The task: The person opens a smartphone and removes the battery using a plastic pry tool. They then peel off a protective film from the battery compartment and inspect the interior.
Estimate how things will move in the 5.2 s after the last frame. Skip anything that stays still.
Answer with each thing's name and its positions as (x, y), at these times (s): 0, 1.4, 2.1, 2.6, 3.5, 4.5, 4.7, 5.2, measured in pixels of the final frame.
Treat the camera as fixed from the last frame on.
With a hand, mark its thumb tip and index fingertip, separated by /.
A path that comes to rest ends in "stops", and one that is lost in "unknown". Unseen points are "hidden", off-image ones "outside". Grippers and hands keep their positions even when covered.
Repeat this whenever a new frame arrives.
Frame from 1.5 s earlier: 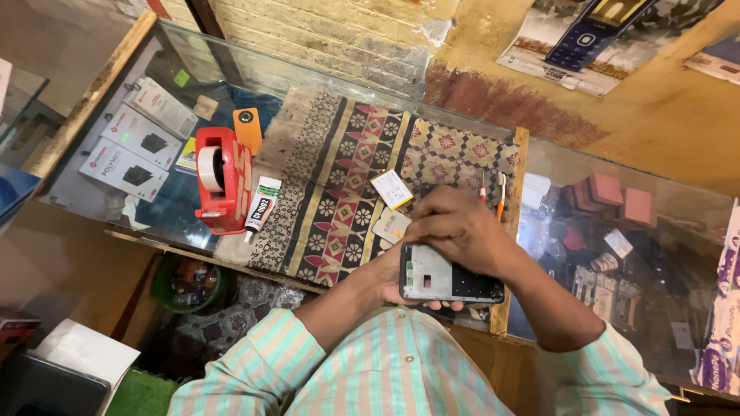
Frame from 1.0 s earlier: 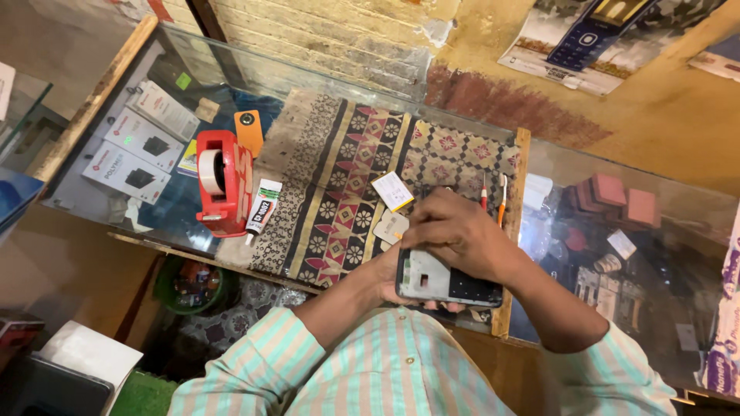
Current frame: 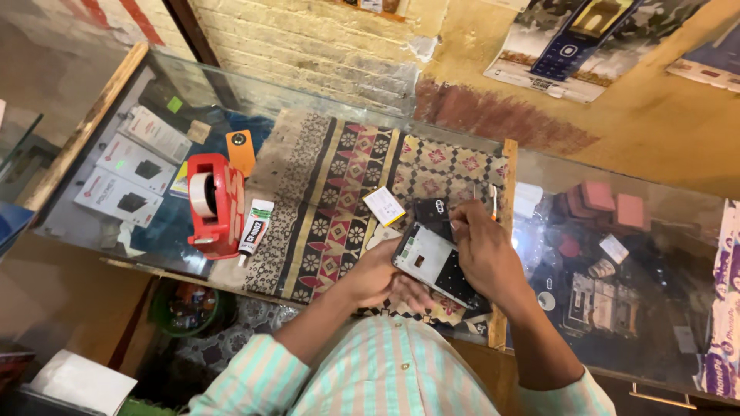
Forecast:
opened smartphone chassis: (441, 266) (415, 251) (413, 245) (412, 246) (418, 246) stops
left hand: (412, 245)/(436, 252) (418, 269)/(413, 239) (422, 276)/(426, 253) (422, 276)/(428, 265) (423, 278)/(426, 259) (432, 277)/(433, 266) (429, 278)/(426, 267) (425, 278)/(429, 239)
right hand: (457, 222)/(459, 216) (455, 216)/(456, 214) (398, 259)/(396, 249) (402, 259)/(397, 248) (404, 250)/(408, 242) (413, 251)/(417, 240) (418, 246)/(423, 237) (409, 256)/(411, 248)

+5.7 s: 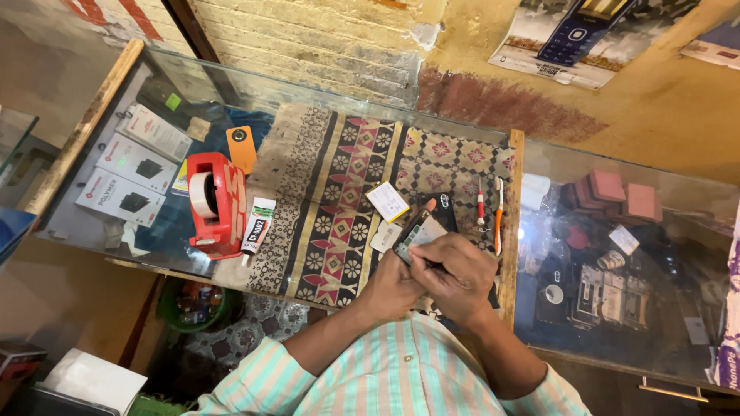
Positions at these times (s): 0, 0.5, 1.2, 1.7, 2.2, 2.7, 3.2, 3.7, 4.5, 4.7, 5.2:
opened smartphone chassis: (425, 243) (427, 244) (427, 248) (427, 250) (426, 249) (427, 253) (429, 259) stops
left hand: (429, 274)/(429, 230) (436, 273)/(439, 233) (441, 275)/(443, 229) (445, 275)/(449, 225) (440, 275)/(439, 218) (423, 259)/(433, 230) (428, 268)/(421, 218) (428, 271)/(425, 231) (431, 273)/(428, 239) (432, 273)/(427, 233) (433, 275)/(421, 229)
right hand: (414, 252)/(418, 246) (422, 245)/(430, 238) (435, 238)/(443, 232) (435, 240)/(440, 234) (434, 237)/(440, 231) (441, 224)/(448, 214) (440, 225)/(444, 215) (438, 227)/(441, 219) (438, 230)/(445, 223) (438, 231)/(445, 224) (438, 230)/(448, 228)

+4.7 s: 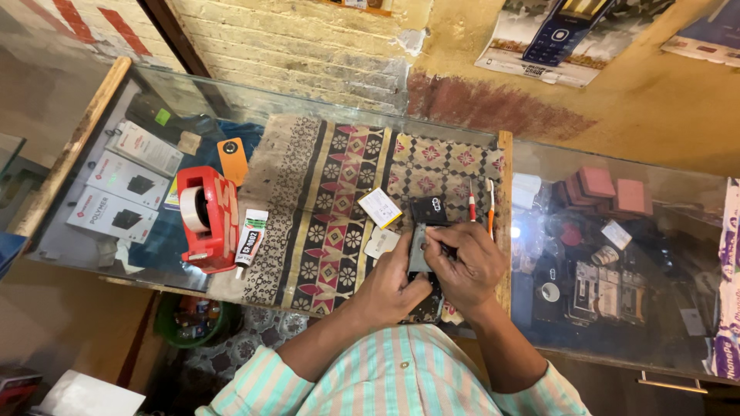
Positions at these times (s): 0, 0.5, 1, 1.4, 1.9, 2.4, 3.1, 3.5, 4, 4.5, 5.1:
opened smartphone chassis: (422, 267) (423, 269) (423, 268) (422, 271) (423, 273) (424, 266) (427, 254) (428, 247) (428, 247) (423, 251) (425, 256)
left hand: (427, 277)/(420, 238) (428, 280)/(415, 234) (428, 281)/(422, 239) (426, 282)/(422, 245) (429, 285)/(421, 243) (427, 278)/(430, 246) (402, 227)/(441, 234) (404, 223)/(440, 216) (409, 220)/(445, 217) (403, 228)/(437, 225) (403, 233)/(437, 224)
right hand: (431, 235)/(437, 228) (431, 234)/(440, 232) (430, 234)/(439, 231) (430, 239)/(435, 233) (433, 237)/(444, 234) (435, 234)/(445, 229) (450, 211)/(459, 201) (454, 202)/(457, 195) (456, 202)/(458, 194) (446, 208)/(445, 202) (444, 214)/(444, 210)

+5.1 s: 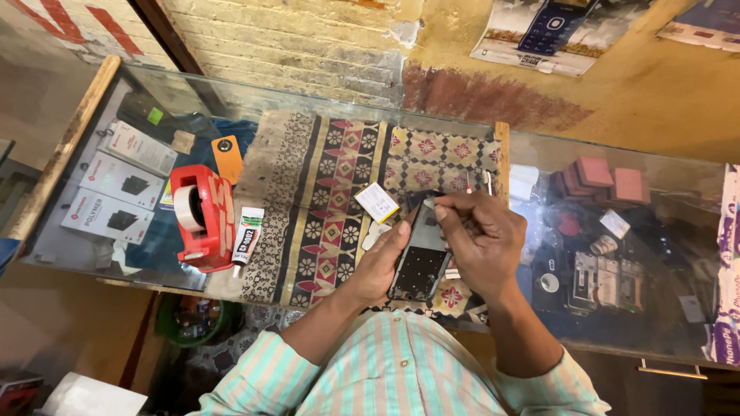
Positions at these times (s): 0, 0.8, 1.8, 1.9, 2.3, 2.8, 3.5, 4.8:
opened smartphone chassis: (423, 250) (422, 249) (425, 255) (426, 256) (432, 264) stops
thin pry tool: (431, 203) (430, 209) (440, 213) (434, 225) (431, 236) (434, 237) (437, 227) (438, 223)
left hand: (400, 227)/(434, 217) (401, 222)/(438, 211) (397, 228)/(440, 238) (399, 224)/(439, 229) (406, 229)/(452, 243) (408, 233)/(457, 254) (405, 240)/(445, 231) (403, 239)/(442, 231)
right hand: (441, 207)/(440, 203) (439, 214)/(440, 208) (447, 220)/(456, 210) (441, 230)/(449, 219) (445, 245)/(441, 232) (444, 243)/(446, 230) (441, 232)/(450, 223) (443, 229)/(450, 223)

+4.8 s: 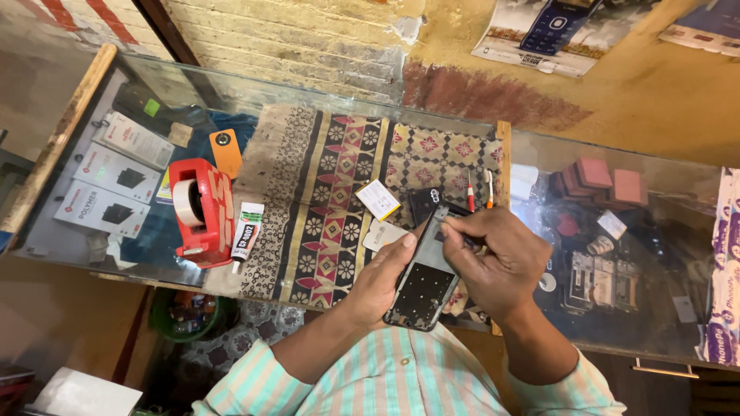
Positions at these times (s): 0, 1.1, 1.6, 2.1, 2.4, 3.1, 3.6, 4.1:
opened smartphone chassis: (430, 267) (431, 258) (431, 260) (429, 258) (429, 257) (429, 256) (429, 253) (432, 250)
thin pry tool: (443, 222) (417, 260) (418, 262) (417, 258) (418, 254) (421, 246) (408, 278) (403, 304)
left hand: (406, 237)/(444, 229) (402, 228)/(438, 229) (405, 227)/(439, 231) (402, 229)/(434, 238) (403, 229)/(433, 234) (403, 228)/(435, 230) (401, 225)/(435, 234) (409, 218)/(456, 232)
right hand: (447, 228)/(455, 222) (422, 264)/(427, 257) (421, 268)/(426, 261) (423, 264)/(428, 258) (425, 258)/(430, 254) (426, 251)/(434, 246) (411, 274)/(416, 268) (409, 304)/(409, 295)

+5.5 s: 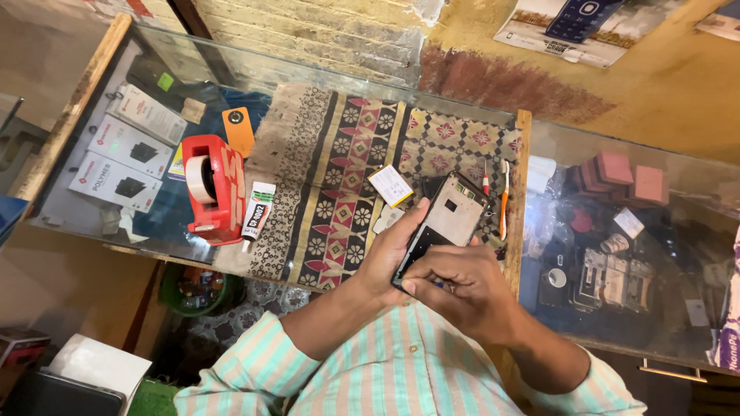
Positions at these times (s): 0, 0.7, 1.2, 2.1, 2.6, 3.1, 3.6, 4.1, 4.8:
left hand: (419, 204)/(460, 214) (425, 205)/(455, 215) (425, 209)/(448, 217) (426, 203)/(454, 216) (424, 202)/(446, 229) (427, 204)/(456, 224) (429, 206)/(459, 233) (427, 206)/(455, 228) (429, 208)/(458, 227)
right hand: (412, 284)/(412, 282) (410, 281)/(412, 278) (414, 290)/(421, 287) (406, 283)/(404, 275) (419, 289)/(411, 279) (418, 289)/(409, 278) (423, 294)/(413, 284) (421, 289)/(411, 279) (423, 272)/(420, 269)

